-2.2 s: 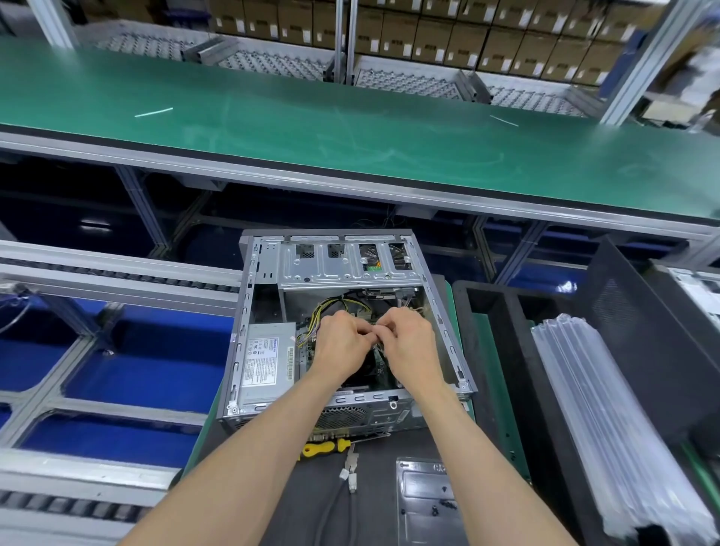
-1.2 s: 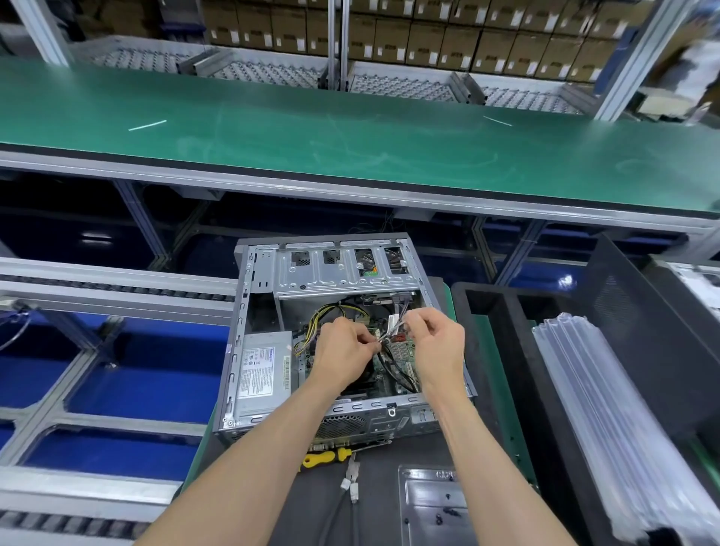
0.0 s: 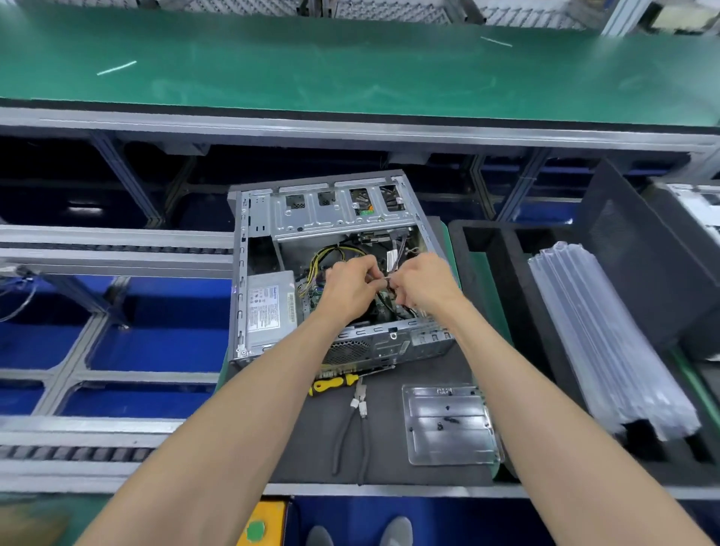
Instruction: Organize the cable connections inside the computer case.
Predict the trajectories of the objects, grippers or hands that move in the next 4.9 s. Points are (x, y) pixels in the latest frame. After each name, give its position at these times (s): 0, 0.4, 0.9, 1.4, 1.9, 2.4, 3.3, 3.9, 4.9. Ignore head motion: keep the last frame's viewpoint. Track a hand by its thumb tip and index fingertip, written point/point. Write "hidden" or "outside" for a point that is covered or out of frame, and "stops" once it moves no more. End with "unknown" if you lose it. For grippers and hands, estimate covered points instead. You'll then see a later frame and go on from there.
white cable tie: (386, 278) (400, 265) (401, 263) (390, 247) (385, 260) (369, 245) stops
gray-handled cutting pliers: (356, 422) (356, 422) (364, 417) (470, 326) (439, 283) (431, 284) (423, 277) (417, 278) (403, 280)
left hand: (386, 282)/(378, 285) (383, 280)/(376, 284) (383, 279)/(376, 284) (383, 270)/(378, 279) (369, 260)/(375, 268) (371, 255)/(373, 267) (369, 250)/(369, 262) stops
right hand: (402, 279)/(394, 290) (393, 341)/(400, 358) (379, 425)/(382, 411) (462, 323)/(458, 336) (413, 296)/(444, 299) (426, 290)/(439, 290) (422, 286)/(439, 264) (414, 282)/(426, 272) (406, 277)/(413, 283)

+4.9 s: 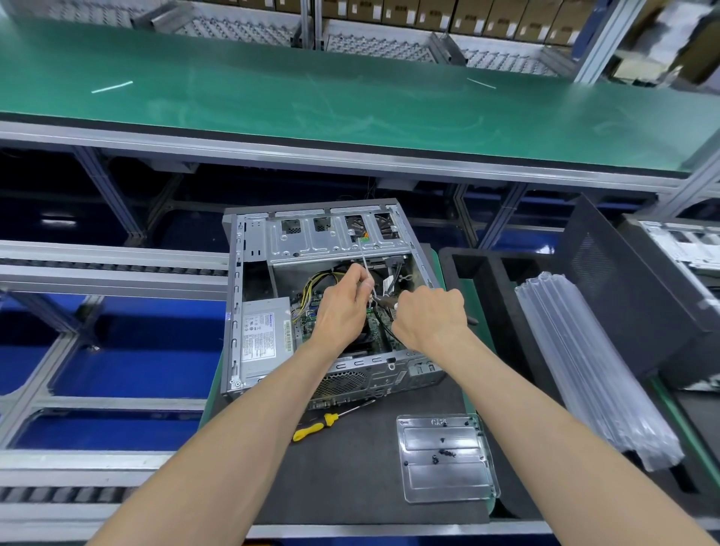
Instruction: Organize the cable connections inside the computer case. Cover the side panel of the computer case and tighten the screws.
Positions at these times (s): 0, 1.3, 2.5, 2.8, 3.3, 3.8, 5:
white cable tie: (366, 267) (362, 439) (351, 453) stops
gray-handled cutting pliers: (398, 306) (404, 362) (344, 463) stops
clear plastic air-column cushion: (594, 365) (594, 365) (594, 365) (600, 358) (572, 349) (488, 251) (326, 295)
left hand: (368, 277)/(367, 289) (345, 436)/(331, 432) (470, 379)/(455, 379) (522, 356)/(517, 347) (531, 355)/(528, 348) (520, 247)/(488, 238) (261, 301)/(248, 314)
right hand: (404, 305)/(410, 311) (408, 372)/(408, 364) (470, 388)/(461, 378) (570, 387)/(581, 373) (587, 403)/(606, 391) (550, 344)/(547, 314) (388, 326)/(381, 284)

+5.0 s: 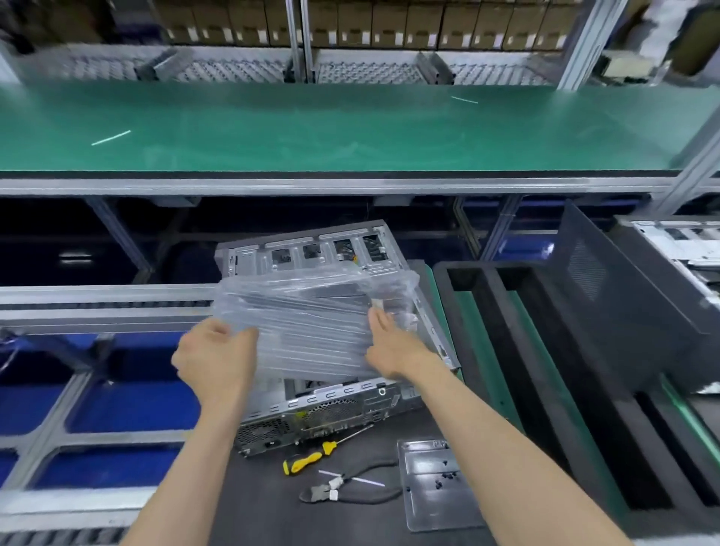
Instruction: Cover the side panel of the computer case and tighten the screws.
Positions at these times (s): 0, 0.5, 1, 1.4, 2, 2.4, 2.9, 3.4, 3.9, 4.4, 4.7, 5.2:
clear plastic air-column cushion: (315, 322) (309, 318) (341, 317) (353, 329) (350, 331) (354, 335) (357, 333) (361, 336) (355, 331) (369, 327) stops
dark gray vented side panel: (621, 298) (621, 298) (621, 298) (621, 298) (621, 298) (621, 298) (621, 298) (621, 298) (621, 298) (621, 298) (616, 287) (600, 239)
left hand: (248, 334)/(234, 349) (267, 322)/(245, 285) (341, 315)/(335, 293) (343, 317)/(324, 313) (347, 311)/(327, 284) (351, 317)/(324, 294) (372, 332)/(352, 303) (374, 321)/(367, 299) (425, 304)/(420, 269) (518, 316)/(519, 286) (541, 316)/(535, 292) (625, 220)/(643, 248)
right hand: (378, 349)/(370, 306) (327, 347)/(330, 307) (337, 356)/(329, 352) (353, 331)/(361, 308) (364, 344)/(378, 301) (367, 340)/(376, 302) (384, 335)/(386, 329) (396, 339)/(392, 334) (456, 297)/(450, 284) (597, 308)/(651, 265) (639, 298)/(652, 288) (628, 262)/(629, 254)

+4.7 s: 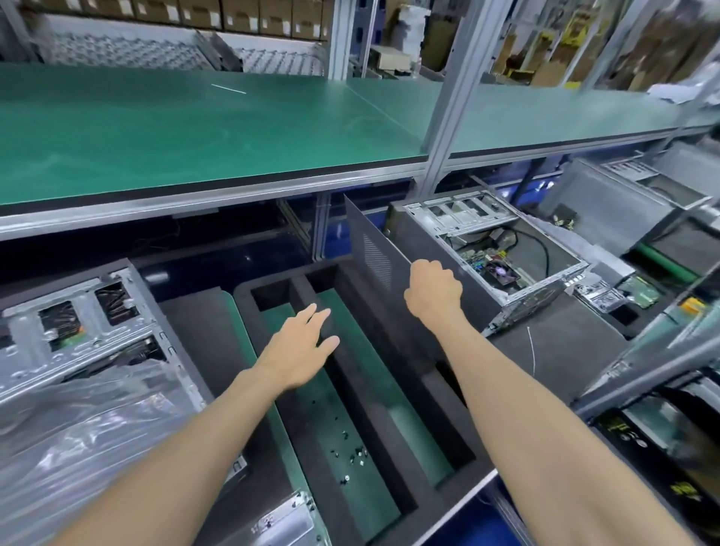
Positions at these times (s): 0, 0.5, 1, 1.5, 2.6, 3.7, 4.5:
dark gray vented side panel: (394, 281) (358, 247) (224, 257) (81, 328) outside (8, 484) outside
left hand: (334, 335)/(328, 306) (371, 226)/(394, 250) (215, 310)/(210, 290) outside/(48, 381) outside/(31, 521) outside outside
right hand: (412, 288)/(419, 276) (385, 267)/(385, 258) (213, 308)/(217, 295) (268, 265)/(222, 261) (135, 380)/(179, 338) (141, 386)/(181, 332) (154, 386)/(186, 334)

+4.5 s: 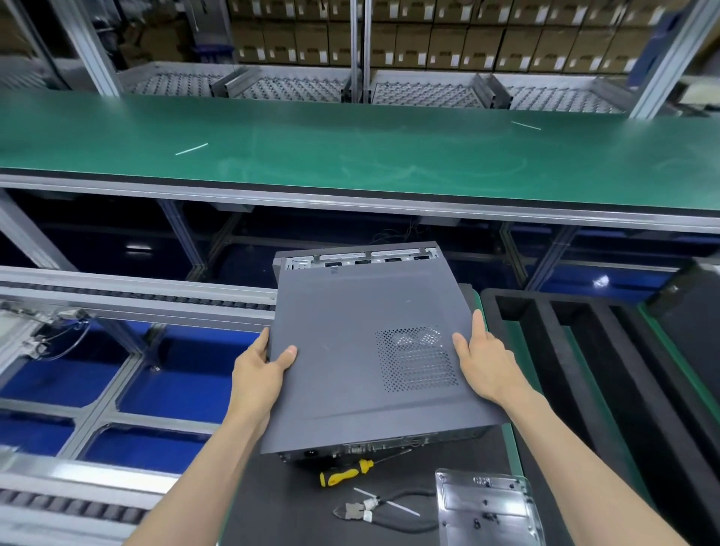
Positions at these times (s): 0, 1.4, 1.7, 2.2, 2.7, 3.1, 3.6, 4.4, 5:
dark gray vented side panel: (371, 351) (389, 317) (379, 350) (382, 349) (375, 351) (373, 348) (373, 343) (372, 343) (369, 338)
left hand: (292, 347)/(271, 326) (236, 306)/(279, 318) (284, 330)/(273, 356) (320, 324)/(293, 306) (310, 320)/(282, 302) (310, 317)/(286, 295) (311, 313)/(288, 291) stops
right hand: (457, 332)/(480, 306) (473, 316)/(469, 295) (456, 310)/(473, 319) (447, 316)/(482, 301) (439, 314)/(468, 297) (438, 312)/(466, 292) (434, 309)/(460, 287) (431, 313)/(457, 290) (421, 314)/(432, 288)

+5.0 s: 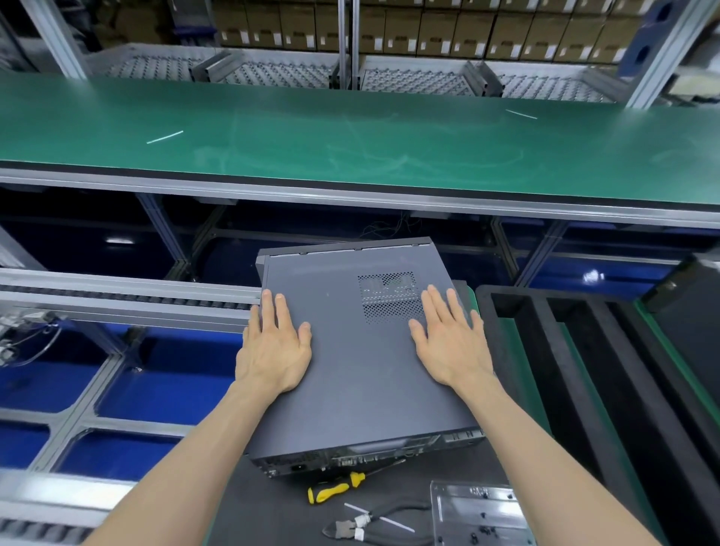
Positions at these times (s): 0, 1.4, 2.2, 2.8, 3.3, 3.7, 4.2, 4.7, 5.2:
left hand: (301, 320)/(278, 294) (312, 330)/(298, 300) (310, 312)/(299, 286) (306, 296)/(296, 273) (299, 264)/(294, 259) (298, 254)/(291, 239) (338, 310)/(345, 284) (356, 393)/(373, 358) (361, 497)/(370, 464)
right hand: (416, 318)/(427, 289) (347, 398)/(364, 361) (334, 406)/(357, 361) (339, 402)/(356, 362) (336, 403)/(356, 366) (338, 397)/(355, 362) (340, 377)/(349, 335) (388, 377)/(394, 336) (492, 464)/(482, 420)

